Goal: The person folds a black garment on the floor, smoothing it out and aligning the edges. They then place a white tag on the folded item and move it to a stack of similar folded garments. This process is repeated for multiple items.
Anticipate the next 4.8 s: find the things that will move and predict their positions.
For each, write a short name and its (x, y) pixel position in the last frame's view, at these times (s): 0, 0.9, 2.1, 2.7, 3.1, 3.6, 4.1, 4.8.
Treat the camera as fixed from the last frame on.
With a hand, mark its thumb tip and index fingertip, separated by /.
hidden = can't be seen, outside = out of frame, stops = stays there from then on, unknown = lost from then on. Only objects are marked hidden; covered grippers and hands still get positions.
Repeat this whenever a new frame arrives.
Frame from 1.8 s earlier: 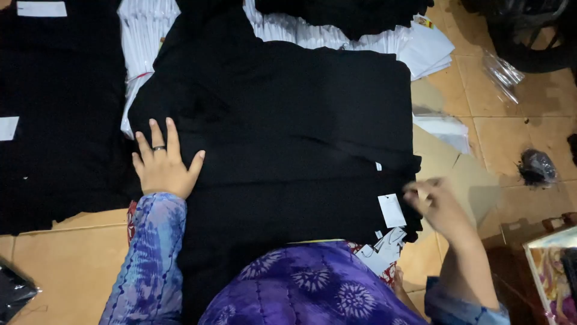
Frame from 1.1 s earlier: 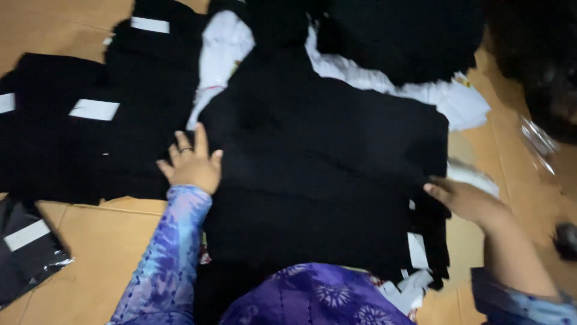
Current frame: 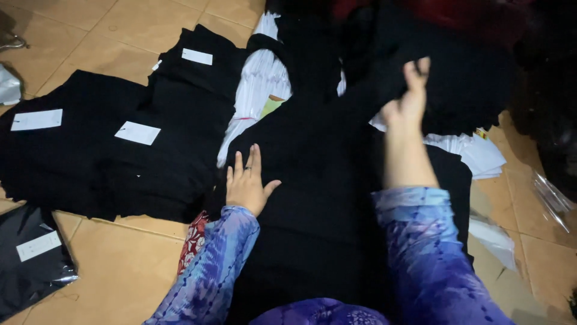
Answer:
black long-sleeved garment: (329, 167) (368, 171) (360, 181) (351, 179) (352, 179) (364, 181) (355, 201) (335, 204)
left hand: (278, 182)/(254, 146) (260, 175)/(264, 172) (276, 130)/(269, 118) (273, 101)/(262, 97) (287, 104)/(265, 102) (278, 101)/(274, 97) (254, 185)/(253, 179) (256, 186)/(248, 182)
right hand: (410, 69)/(423, 57) (546, 210)/(529, 195) (458, 185)/(459, 170) (451, 172)/(453, 163) (445, 175)/(443, 171) (486, 179)/(484, 177) (470, 238)/(463, 229) (260, 163)/(257, 155)

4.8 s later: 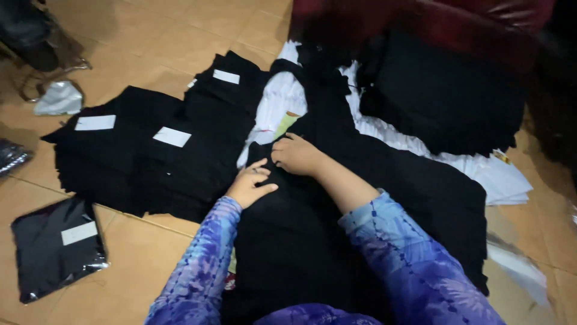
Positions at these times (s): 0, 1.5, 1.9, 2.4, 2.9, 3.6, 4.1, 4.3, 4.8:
black long-sleeved garment: (347, 208) (363, 202) (365, 203) (364, 204) (366, 202) (370, 206) (363, 203) (366, 205) (363, 212)
left hand: (274, 188)/(267, 184) (273, 171)/(265, 177) (272, 170)/(263, 175) (271, 164)/(265, 173) (269, 166)/(270, 167) (264, 172)/(264, 173) (269, 161)/(265, 169) (279, 165)/(274, 153) (337, 219)/(320, 215)
right hand: (279, 166)/(276, 159) (484, 225)/(489, 214) (478, 217)/(476, 216) (488, 233)/(487, 230) (514, 232)/(516, 228) (545, 248)/(545, 247) (482, 214)/(475, 219) (473, 218)/(483, 212) (480, 225)/(479, 212)

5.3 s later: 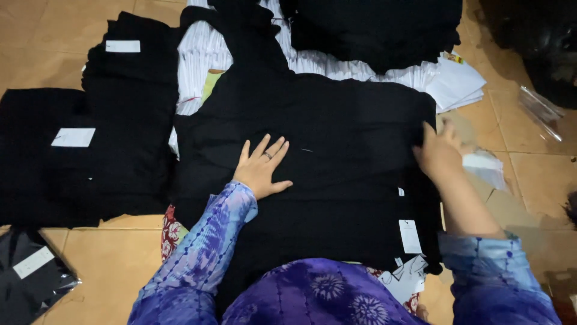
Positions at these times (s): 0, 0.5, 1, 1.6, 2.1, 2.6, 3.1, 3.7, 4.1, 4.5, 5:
black long-sleeved garment: (308, 158) (308, 153) (306, 155) (307, 152) (319, 146) (311, 152) (306, 156) (291, 157) (290, 155) stops
left hand: (289, 184)/(287, 144) (291, 184)/(295, 153) (288, 176)/(256, 130) (285, 171)/(251, 126) (281, 171)/(248, 127) (280, 170)/(250, 127) (281, 171)/(253, 128) (282, 173)/(255, 130) (281, 172)/(256, 129) (281, 171)/(256, 129) (342, 201)/(348, 198)
right hand: (415, 151)/(425, 122) (309, 151)/(307, 148) (276, 136)/(275, 124) (486, 177)/(512, 162) (361, 146)/(364, 124) (423, 133)/(422, 129) (422, 145)/(425, 136) (367, 133)/(368, 110) (327, 157)/(340, 130) (330, 156)/(336, 128) (356, 128)/(356, 125)

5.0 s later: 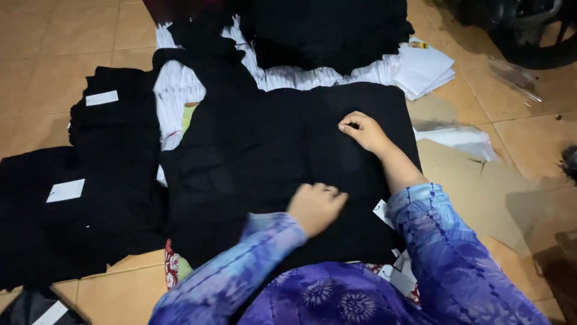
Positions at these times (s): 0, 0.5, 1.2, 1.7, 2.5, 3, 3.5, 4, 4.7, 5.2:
black long-sleeved garment: (279, 164) (278, 162) (282, 161) (274, 159) (262, 189) (262, 183) (269, 179) (270, 182) (300, 182) (298, 183)
white hang tag: (383, 212) (383, 212) (383, 212) (383, 212) (383, 212) (383, 212) (383, 212) (383, 212) (283, 138) (281, 149)
left hand: (338, 201)/(343, 197) (364, 189)/(368, 181) (313, 177)/(305, 151) (361, 165)/(330, 153) (224, 195)/(232, 187) (224, 198)/(198, 180) (243, 170)/(223, 155) (235, 175)/(230, 154) (258, 238)/(267, 218) (272, 175)/(265, 157)
right hand: (341, 129)/(340, 126) (344, 119)/(341, 120) (322, 152)/(327, 127) (354, 162)/(356, 150) (382, 205)/(355, 198) (307, 169)/(299, 157) (296, 158)/(290, 139) (304, 157)/(301, 143) (367, 217)/(360, 209) (327, 164)/(321, 149)

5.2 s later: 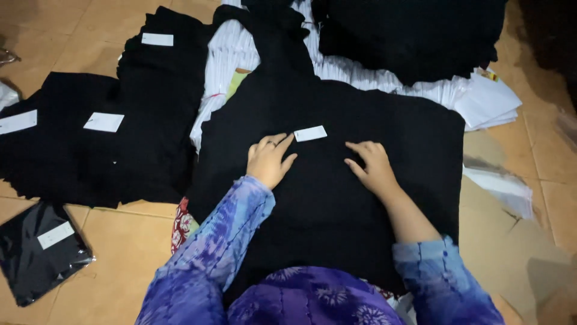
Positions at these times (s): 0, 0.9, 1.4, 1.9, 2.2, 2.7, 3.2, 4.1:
black long-sleeved garment: (316, 172) (304, 170) (315, 162) (312, 171) (306, 170) (304, 173) (301, 174) (293, 178)
white hang tag: (310, 134) (309, 134) (321, 122) (318, 127) (318, 127) (328, 120) (329, 122) (298, 168)
left hand: (294, 156)/(292, 137) (292, 152)/(289, 142) (309, 157)/(305, 140) (316, 168)/(312, 152) (306, 152)/(293, 154) (284, 150)/(278, 143) (281, 152)/(272, 149) (283, 176)/(269, 186)
right hand: (349, 162)/(347, 146) (322, 142)/(313, 128) (327, 120)/(331, 103) (325, 126)/(327, 115) (326, 125)/(326, 115) (344, 112)/(343, 106) (344, 121)/(347, 109) (302, 204)/(295, 176)

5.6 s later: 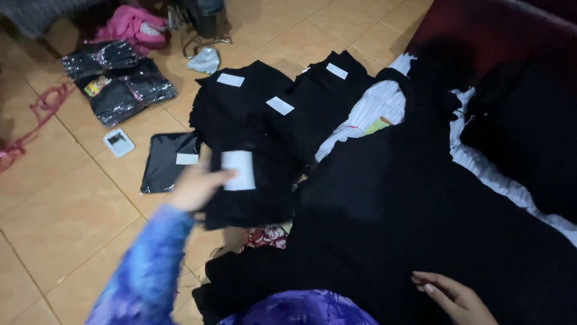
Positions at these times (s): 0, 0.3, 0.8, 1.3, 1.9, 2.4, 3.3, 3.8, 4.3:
black long-sleeved garment: (252, 185) (185, 118) (248, 85) (246, 83) (262, 78) stops
white hang tag: (237, 170) (189, 105) (241, 80) (244, 75) stops
black long-sleeved garment: (406, 230) (406, 230) (406, 230) (406, 230) (406, 230) (422, 228) (421, 245) (418, 245) (433, 245)
left hand: (230, 176)/(223, 173) (180, 114)/(177, 99) (239, 86)/(236, 81) (229, 94)/(206, 87) (366, 218)/(378, 192) (307, 194)/(291, 194) (322, 247)/(314, 244) (295, 251)/(289, 245) (290, 252)/(279, 260)
right hand: (429, 289)/(417, 277) (408, 274)/(397, 269) (405, 262)/(396, 256) (403, 255)/(396, 251) (477, 297)/(496, 280) outside outside outside outside

